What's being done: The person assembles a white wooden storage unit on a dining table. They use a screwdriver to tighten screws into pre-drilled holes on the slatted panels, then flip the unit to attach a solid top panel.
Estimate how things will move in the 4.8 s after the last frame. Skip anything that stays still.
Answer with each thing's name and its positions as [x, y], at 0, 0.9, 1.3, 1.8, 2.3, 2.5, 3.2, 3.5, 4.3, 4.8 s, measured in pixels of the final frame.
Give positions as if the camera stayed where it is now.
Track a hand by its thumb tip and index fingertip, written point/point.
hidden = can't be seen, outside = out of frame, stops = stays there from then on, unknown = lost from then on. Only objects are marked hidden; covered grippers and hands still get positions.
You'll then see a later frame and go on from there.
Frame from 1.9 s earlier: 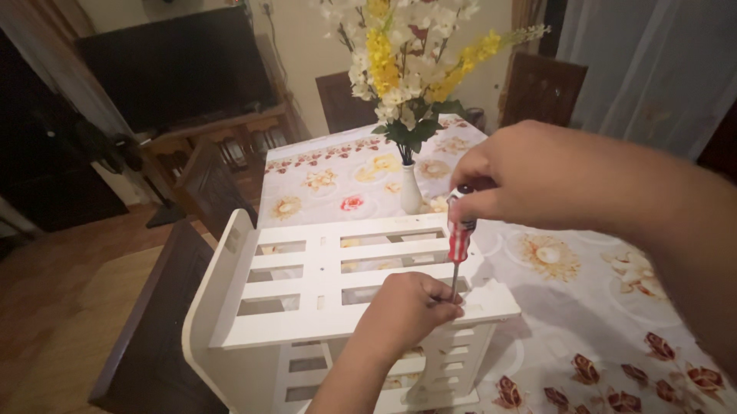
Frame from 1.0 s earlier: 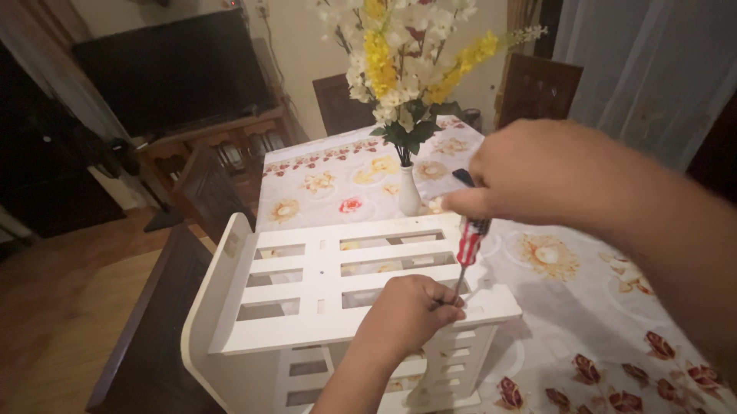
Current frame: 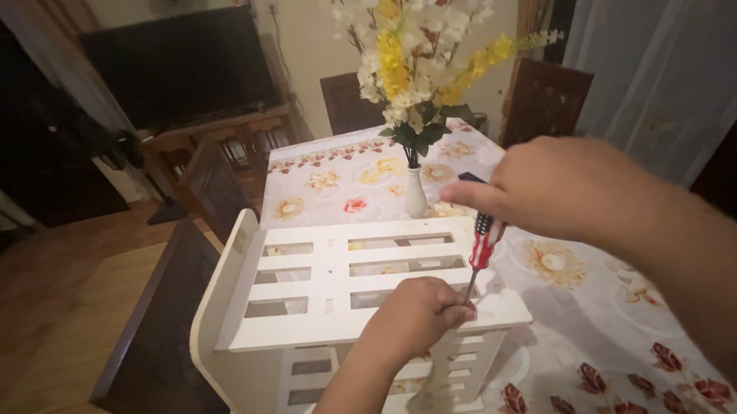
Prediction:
right hand: [465, 201]/[532, 223] [467, 210]/[524, 225] [484, 222]/[491, 207] [462, 216]/[476, 183] [481, 214]/[553, 218] [465, 207]/[538, 229] [473, 201]/[550, 226] [487, 236]/[468, 200] [489, 235]/[492, 202] [454, 219]/[499, 210]

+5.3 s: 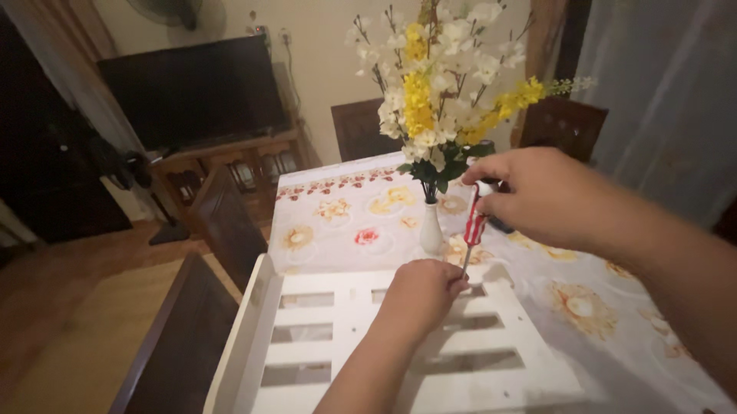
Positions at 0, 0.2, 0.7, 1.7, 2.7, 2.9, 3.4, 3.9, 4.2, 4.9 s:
screwdriver with American flag handle: [474, 227] [472, 213] [469, 210] [464, 220] [455, 217] [466, 214] [471, 222] stops
left hand: [465, 286]/[461, 283] [464, 268]/[461, 266] [464, 266]/[460, 267] [464, 272]/[459, 269] [456, 268]/[454, 267] [459, 268]/[455, 265] [459, 276]/[457, 272] stops
right hand: [478, 206]/[473, 182] [479, 185]/[462, 170] [473, 184]/[461, 170] [465, 158]/[471, 179] [453, 200]/[450, 200] [459, 206]/[468, 210] [480, 213]/[480, 209] [459, 179]/[511, 198] [482, 204]/[470, 194] [469, 206]/[460, 196]

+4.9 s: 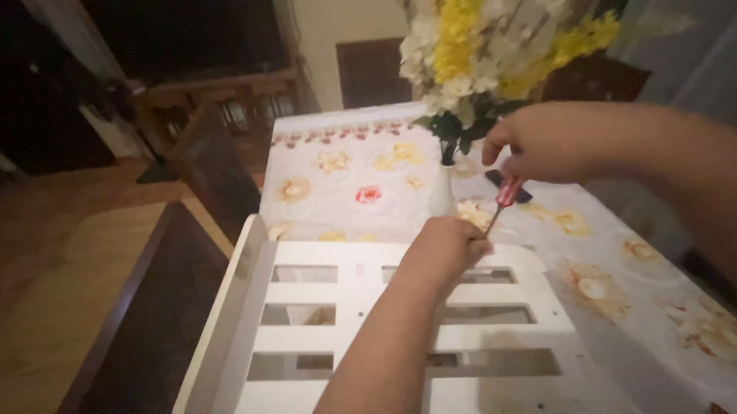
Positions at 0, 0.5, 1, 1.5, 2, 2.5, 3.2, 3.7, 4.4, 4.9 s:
right hand: [508, 174]/[495, 162] [479, 157]/[493, 153] [526, 161]/[523, 169] [519, 145]/[519, 146] [509, 177]/[471, 171] [526, 167]/[509, 175] [519, 153]/[523, 156] [514, 178]/[508, 175] [546, 161]/[518, 165] [537, 156]/[510, 162]

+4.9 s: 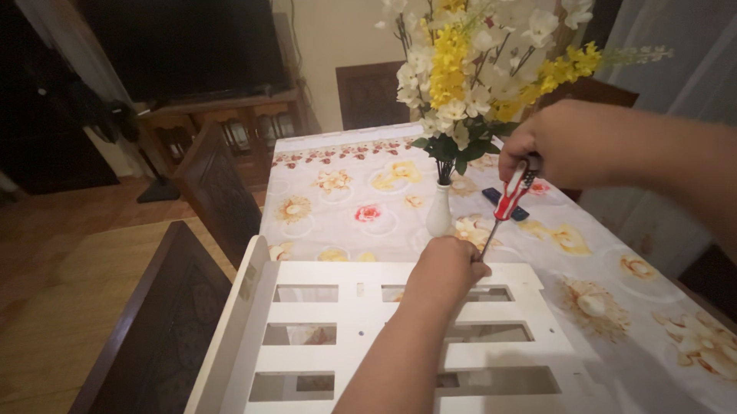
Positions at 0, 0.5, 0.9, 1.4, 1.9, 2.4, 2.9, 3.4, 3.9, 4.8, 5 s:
right hand: [534, 174]/[508, 179] [546, 187]/[523, 177] [510, 182]/[510, 148] [503, 152]/[559, 165] [530, 169]/[515, 149] [499, 146]/[566, 183] [513, 177]/[528, 171] [517, 189]/[501, 148] [501, 157]/[571, 193] [498, 156]/[563, 185] [508, 195]/[504, 156]

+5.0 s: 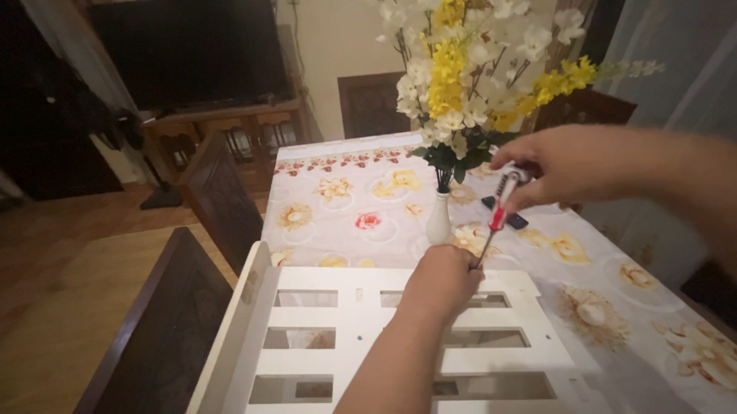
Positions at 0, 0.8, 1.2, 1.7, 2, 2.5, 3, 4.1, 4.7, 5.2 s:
screwdriver with American flag handle: [499, 214] [506, 217] [502, 220] [500, 215] [510, 219] [499, 219] [579, 249] [592, 271] [612, 262] [602, 275]
left hand: [481, 274]/[476, 273] [486, 275]/[480, 276] [482, 276]/[478, 272] [481, 276]/[479, 274] [481, 276]/[480, 273] [491, 275]/[486, 274] [563, 321]/[552, 323] [564, 340]/[555, 332] [562, 338]/[546, 333] [568, 343]/[564, 331]
right hand: [500, 207]/[497, 169] [525, 208]/[507, 180] [486, 176]/[550, 201] [520, 198]/[510, 175] [502, 180]/[570, 203] [501, 201]/[506, 178] [600, 223]/[589, 206] [611, 190]/[604, 230] [595, 219]/[601, 225] [610, 201]/[613, 248]

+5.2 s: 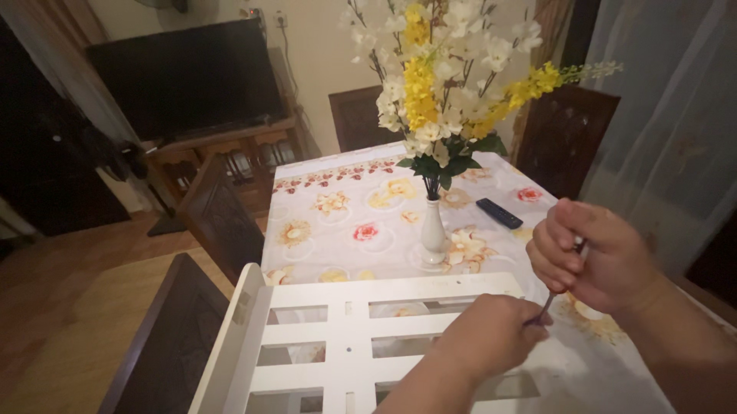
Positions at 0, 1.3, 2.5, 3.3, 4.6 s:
screwdriver with American flag handle: [567, 270] [560, 277] [559, 279] [560, 279] [570, 289]
left hand: [549, 338]/[546, 327] [547, 337]/[530, 329] [542, 334]/[539, 330] stops
right hand: [568, 200]/[575, 243] [560, 252]/[555, 232] [569, 273]/[510, 242] [564, 271]/[513, 244] [610, 274]/[563, 270]

